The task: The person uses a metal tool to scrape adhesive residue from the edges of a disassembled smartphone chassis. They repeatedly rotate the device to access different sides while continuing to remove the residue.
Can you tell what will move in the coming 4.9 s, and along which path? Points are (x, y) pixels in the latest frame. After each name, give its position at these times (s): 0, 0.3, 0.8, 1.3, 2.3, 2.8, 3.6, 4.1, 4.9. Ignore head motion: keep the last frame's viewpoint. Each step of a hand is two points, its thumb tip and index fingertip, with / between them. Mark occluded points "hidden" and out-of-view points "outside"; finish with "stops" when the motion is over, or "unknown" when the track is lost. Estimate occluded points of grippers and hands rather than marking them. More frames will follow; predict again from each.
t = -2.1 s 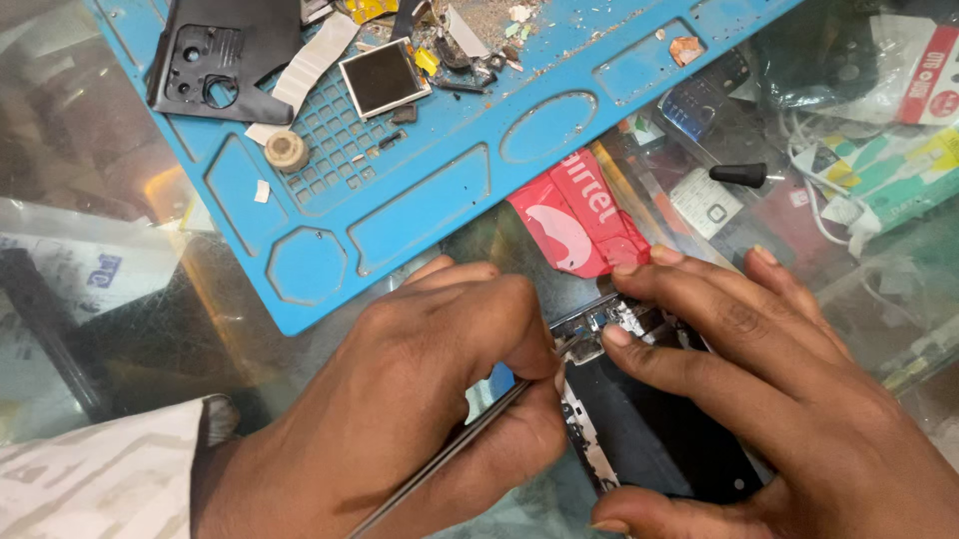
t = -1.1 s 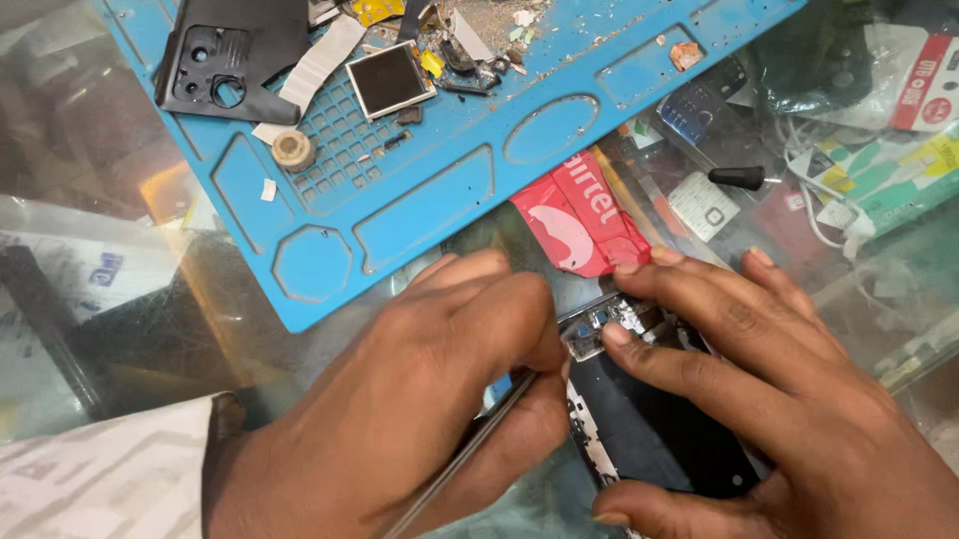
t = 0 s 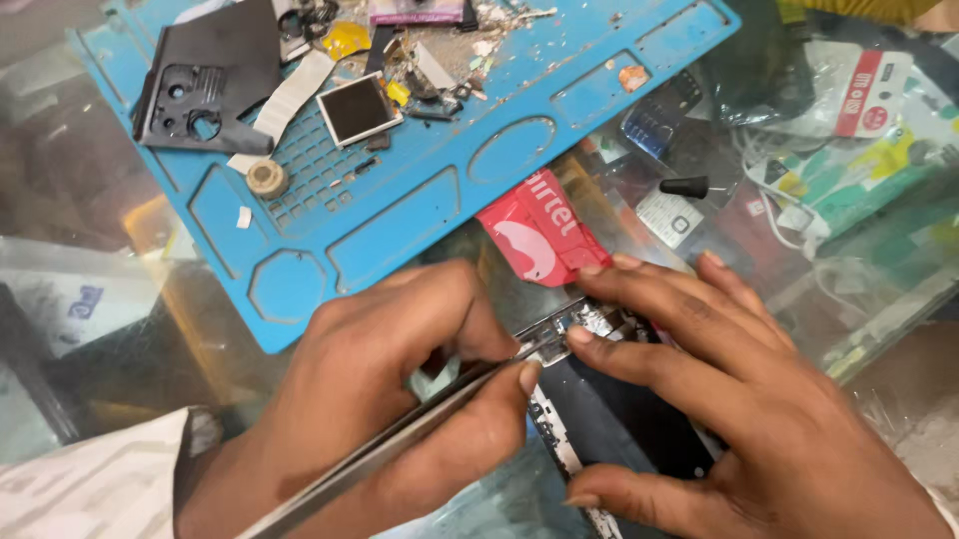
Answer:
disassembled smartphone chassis: (647, 446) (654, 446) (667, 404) (661, 383) (672, 388) (666, 379) (671, 382) (638, 426) (459, 390)
metal tweezers: (402, 437) (442, 444) (443, 417) (443, 388) (390, 375) (366, 369) (431, 398) (478, 374) (581, 414)
left hand: (514, 397)/(475, 377) (520, 409)/(500, 386) (513, 400)/(491, 371) (508, 373)/(483, 348) (489, 338)/(482, 305) (474, 345)/(463, 316) (505, 341)/(484, 310) (509, 365)/(531, 313) (651, 401)/(636, 371)
right hand: (578, 499)/(577, 343) (581, 442)/(584, 303) (621, 426)/(594, 281) (626, 429)/(592, 279) (632, 449)/(597, 261) (635, 454)/(594, 266) (630, 452)/(589, 269) (601, 474)/(628, 307) (589, 494)/(616, 450)

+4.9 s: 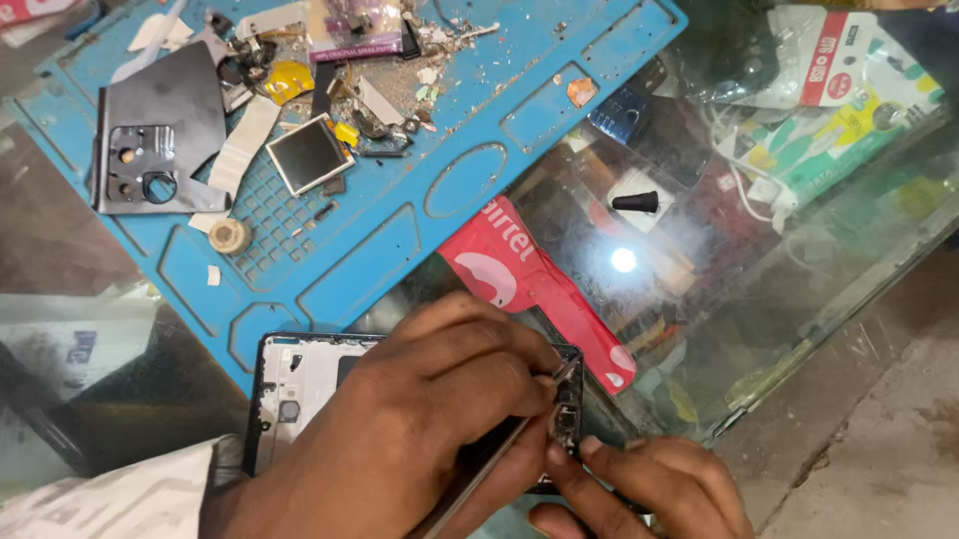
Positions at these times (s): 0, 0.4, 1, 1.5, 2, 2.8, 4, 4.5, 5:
metal tweezers: (487, 464) (491, 463) (497, 462) hidden hidden hidden (495, 471) (504, 457) (502, 450)
left hand: (550, 446)/(537, 419) (519, 436)/(521, 387) (543, 439)/(529, 416) (529, 454)/(528, 406) (538, 451)/(538, 406) (545, 449)/(536, 409) (547, 439)/(543, 400) (549, 438)/(541, 397) (553, 434)/(537, 403)
right hand: (535, 495)/(554, 457) (581, 499)/(567, 441) (564, 508)/(564, 479) (573, 518)/(568, 483) (566, 516)/(561, 479) (585, 500)/(568, 463) (580, 506)/(579, 453) (585, 531)/(569, 448) (582, 524)/(568, 447)

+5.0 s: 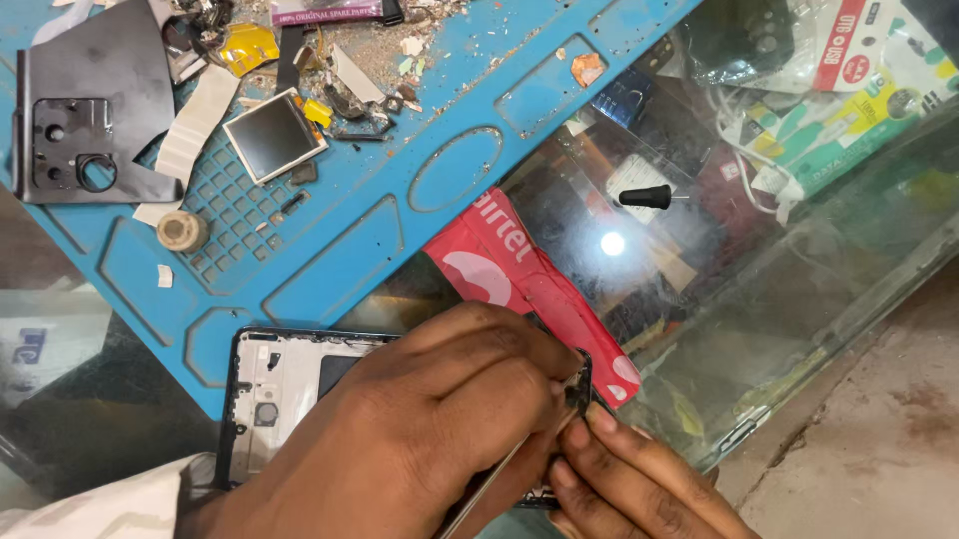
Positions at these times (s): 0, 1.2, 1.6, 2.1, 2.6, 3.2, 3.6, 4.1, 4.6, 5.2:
disassembled smartphone chassis: (402, 418) (399, 414) (400, 414) (380, 429) (388, 435) (390, 438) (388, 437) (390, 436) (391, 433) (326, 475)
metal tweezers: (494, 473) (488, 480) (504, 495) (454, 507) (390, 490) (392, 493) (393, 503) (407, 504) (402, 502) outside
left hand: (551, 453)/(534, 421) (545, 463)/(535, 431) (538, 465)/(542, 422) (505, 473)/(499, 429) (493, 452)/(464, 430) (495, 459)/(474, 431) (501, 462)/(481, 434) (504, 467)/(483, 439) (490, 459)/(471, 427) (425, 468)/(397, 442)
right hand: (576, 527)/(563, 448) (572, 516)/(554, 464) (561, 490)/(555, 449) (539, 493)/(553, 447) (547, 498)/(553, 454) (556, 490)/(555, 449) (553, 492)/(554, 452) (555, 489)/(554, 449) (552, 490)/(555, 448) (544, 509)/(507, 457)

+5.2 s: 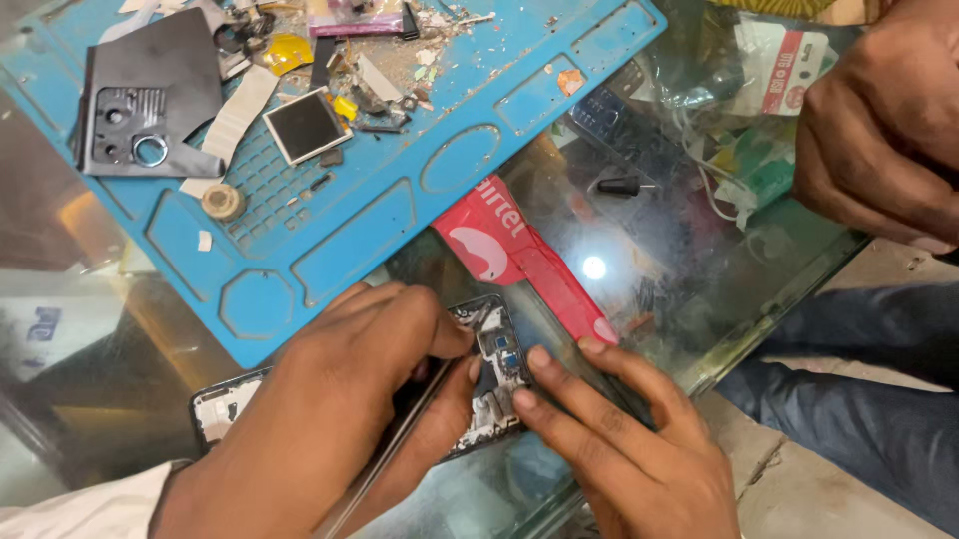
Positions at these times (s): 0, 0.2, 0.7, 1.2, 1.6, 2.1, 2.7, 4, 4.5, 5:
disassembled smartphone chassis: (366, 407) (368, 404) (365, 404) (368, 404) (373, 404) (374, 400) (373, 402) (420, 349) (397, 362) (367, 386)
metal tweezers: (399, 434) (362, 466) (376, 476) (361, 481) (406, 457) (415, 456) (401, 452) (421, 393) (398, 409) (395, 486)
left hand: (472, 377)/(450, 351) (459, 406)/(446, 380) (448, 445)/(455, 391) (446, 441)/(430, 405) (473, 421)/(470, 384) (476, 412)/(476, 373) (473, 412)/(467, 365) (393, 466)/(421, 385) (409, 469)/(385, 403) (422, 478)/(425, 443)
right hand: (562, 447)/(533, 392) (563, 435)/(533, 384) (561, 449)/(534, 396) (534, 445)/(547, 395) (524, 450)/(546, 407) (523, 452)/(545, 410) (521, 460)/(549, 417) (546, 460)/(564, 406) (528, 472)/(544, 376) (500, 505)/(504, 434)

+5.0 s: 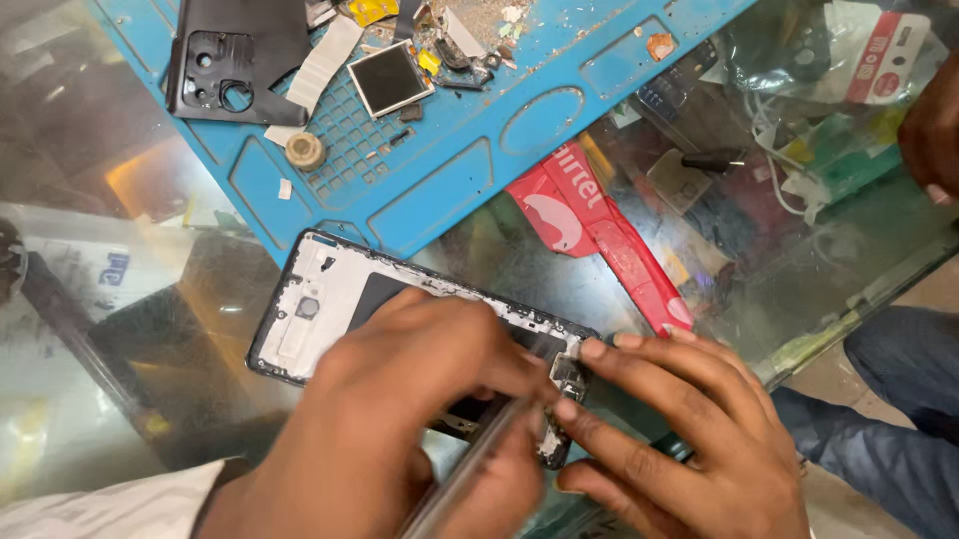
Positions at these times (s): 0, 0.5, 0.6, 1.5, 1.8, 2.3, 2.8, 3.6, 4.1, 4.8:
disassembled smartphone chassis: (426, 353) (420, 349) (419, 348) (421, 340) (422, 338) (420, 333) (434, 326) (430, 318) (438, 319) (441, 319)
metal tweezers: (477, 449) (473, 431) (487, 434) (504, 439) (501, 446) (503, 458) (493, 441) (510, 461) (472, 445) (390, 403)
left hand: (503, 443)/(511, 407) (514, 432)/(502, 406) (530, 431)/(510, 413) (529, 427)/(507, 410) (537, 443)/(519, 413) (526, 437)/(509, 411) (556, 422)/(513, 404) (552, 449)/(520, 422) (562, 388)/(518, 373) (576, 446)/(551, 413)
right hand: (559, 485)/(570, 411) (561, 477)/(572, 412) (561, 479)/(570, 418) (560, 478)/(572, 416) (562, 481)/(572, 416) (561, 478)/(574, 420) (554, 483)/(574, 423) (572, 463)/(601, 428) (565, 472)/(590, 418) (579, 460)/(606, 423)

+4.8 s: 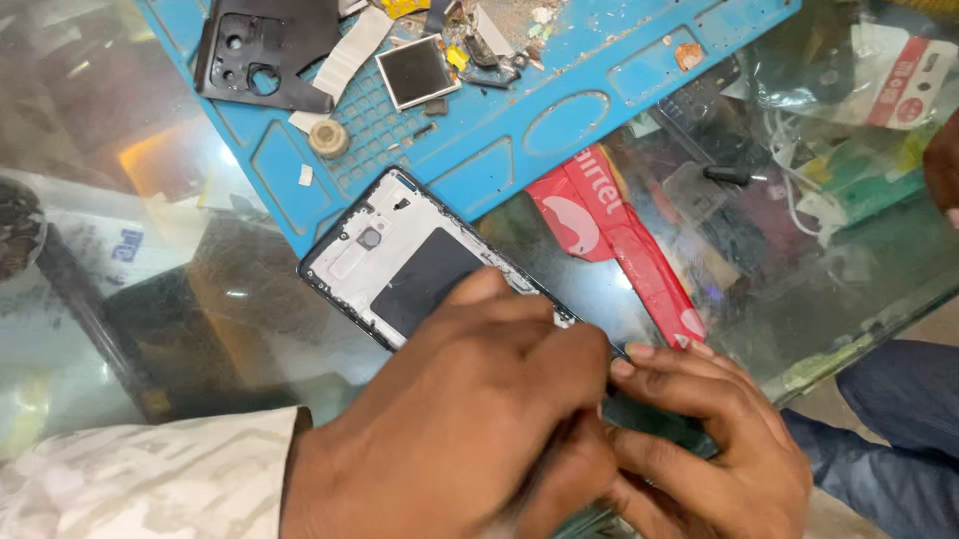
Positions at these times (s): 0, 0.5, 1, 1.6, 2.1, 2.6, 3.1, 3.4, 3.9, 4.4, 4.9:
disassembled smartphone chassis: (457, 314) (457, 325) (487, 334) (490, 339) (532, 340) (529, 342) (553, 324) (544, 329) (535, 344) stops
metal tweezers: (412, 391) (358, 360) (368, 354) (352, 368) (231, 313) (127, 323) (182, 412) (301, 459) (264, 440) (261, 436) (262, 447)
left hand: (592, 445)/(569, 411) (448, 363)/(418, 309) (419, 393)/(400, 320) (423, 386)/(398, 316) (267, 290)/(291, 238) (166, 251)/(215, 170) (291, 311)/(272, 273) (401, 411)/(364, 398) (378, 364)/(329, 377) (374, 359)/(329, 372) (381, 369)/(336, 384)
right hand: (587, 462)/(617, 426) (566, 486)/(596, 423) (608, 486)/(610, 412) (600, 472)/(616, 417) (667, 441)/(650, 418) (673, 438)/(645, 411) (652, 460)/(634, 426) (581, 502)/(579, 426) (524, 494)/(504, 362) (534, 471)/(513, 359) (517, 479)/(513, 362)

